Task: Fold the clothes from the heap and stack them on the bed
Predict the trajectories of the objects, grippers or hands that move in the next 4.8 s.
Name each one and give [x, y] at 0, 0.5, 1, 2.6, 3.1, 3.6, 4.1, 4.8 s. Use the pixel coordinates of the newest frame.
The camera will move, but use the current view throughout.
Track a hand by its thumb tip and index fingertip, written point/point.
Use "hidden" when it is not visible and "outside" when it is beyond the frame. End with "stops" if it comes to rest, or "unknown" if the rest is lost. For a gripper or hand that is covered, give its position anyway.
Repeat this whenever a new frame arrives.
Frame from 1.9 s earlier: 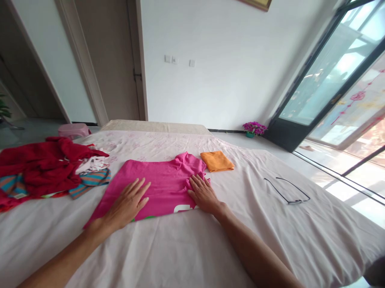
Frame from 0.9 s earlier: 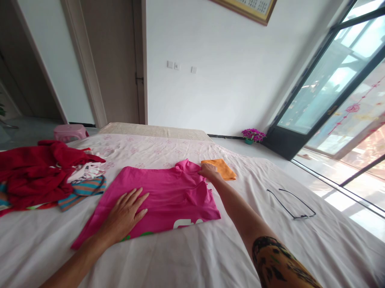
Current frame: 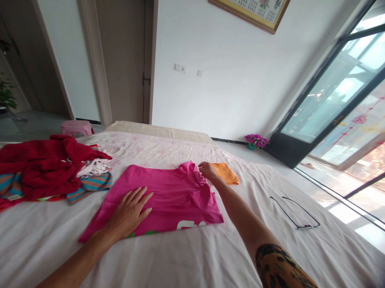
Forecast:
pink printed T-shirt: [162, 198] [162, 198] [162, 198] [158, 208] [161, 212] [163, 208] stops
left hand: [150, 208]/[154, 194] [150, 208]/[153, 193] [149, 208]/[153, 193] [115, 204]/[125, 197] unknown
right hand: [201, 171]/[199, 169] [192, 167]/[186, 158] [194, 169]/[193, 168] [220, 204]/[210, 199] [226, 216]/[215, 215] [208, 177]/[211, 186] [215, 186]/[214, 186] [213, 200]/[213, 203]

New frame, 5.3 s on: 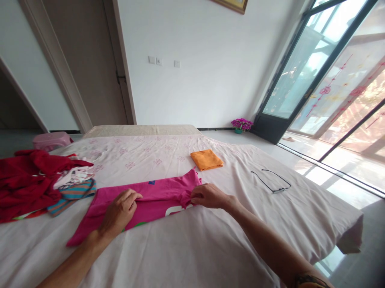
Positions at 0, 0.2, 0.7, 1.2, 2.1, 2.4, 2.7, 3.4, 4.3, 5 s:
left hand: [133, 200]/[143, 198] [133, 201]/[142, 200] [131, 202]/[138, 201] [132, 202]/[139, 201] [85, 217]/[96, 218] [122, 193]/[130, 187] [136, 209]/[141, 192] [132, 207]/[138, 205] [123, 207]/[135, 203] [120, 205]/[128, 203]
right hand: [194, 200]/[194, 201] [198, 178]/[196, 179] [197, 179]/[195, 172] [191, 187]/[190, 175] [186, 187]/[184, 176] [186, 187]/[184, 176] unknown

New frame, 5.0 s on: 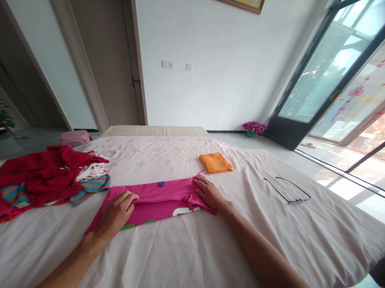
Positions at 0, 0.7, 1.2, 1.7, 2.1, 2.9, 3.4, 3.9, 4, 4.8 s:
left hand: [131, 202]/[138, 200] [132, 203]/[136, 201] [121, 206]/[134, 199] [123, 202]/[128, 198] stops

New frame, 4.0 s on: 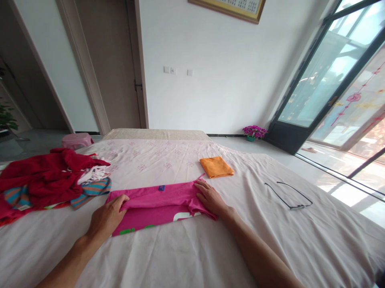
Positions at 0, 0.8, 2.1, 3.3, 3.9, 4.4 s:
left hand: [125, 206]/[127, 202] [124, 206]/[128, 202] [122, 207]/[128, 201] [115, 212]/[124, 210] stops

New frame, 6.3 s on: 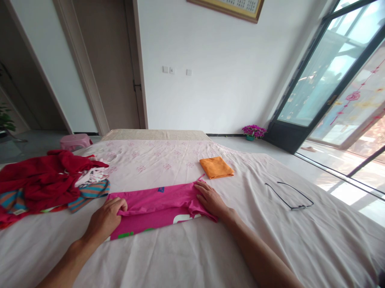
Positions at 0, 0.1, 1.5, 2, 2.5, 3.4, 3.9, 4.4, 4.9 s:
pink printed T-shirt: [158, 207] [158, 207] [158, 208] [158, 208] [161, 189] [162, 187] stops
left hand: [114, 215]/[123, 213] [113, 215]/[123, 213] [114, 199]/[108, 200] unknown
right hand: [199, 196]/[193, 185] [199, 195]/[193, 185] [198, 195]/[193, 186] [201, 189]/[203, 181] [203, 174]/[204, 167] [187, 185]/[186, 189] [187, 189]/[188, 194] [187, 179]/[189, 169] [190, 183]/[194, 172]

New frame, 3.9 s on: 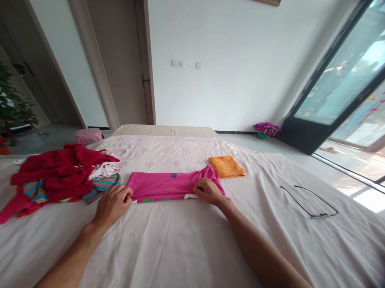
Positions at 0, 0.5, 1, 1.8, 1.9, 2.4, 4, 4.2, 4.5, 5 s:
pink printed T-shirt: [171, 186] [171, 186] [173, 185] [171, 186] [170, 186] [171, 186] hidden [185, 185] [166, 188] [162, 189]
left hand: [128, 195]/[130, 196] [159, 179]/[161, 177] [158, 181]/[157, 171] [136, 185]/[134, 177] [134, 186]/[129, 178] [142, 181]/[140, 181] unknown
right hand: [197, 188]/[198, 194] [196, 178]/[198, 168] [199, 182]/[203, 171] stops

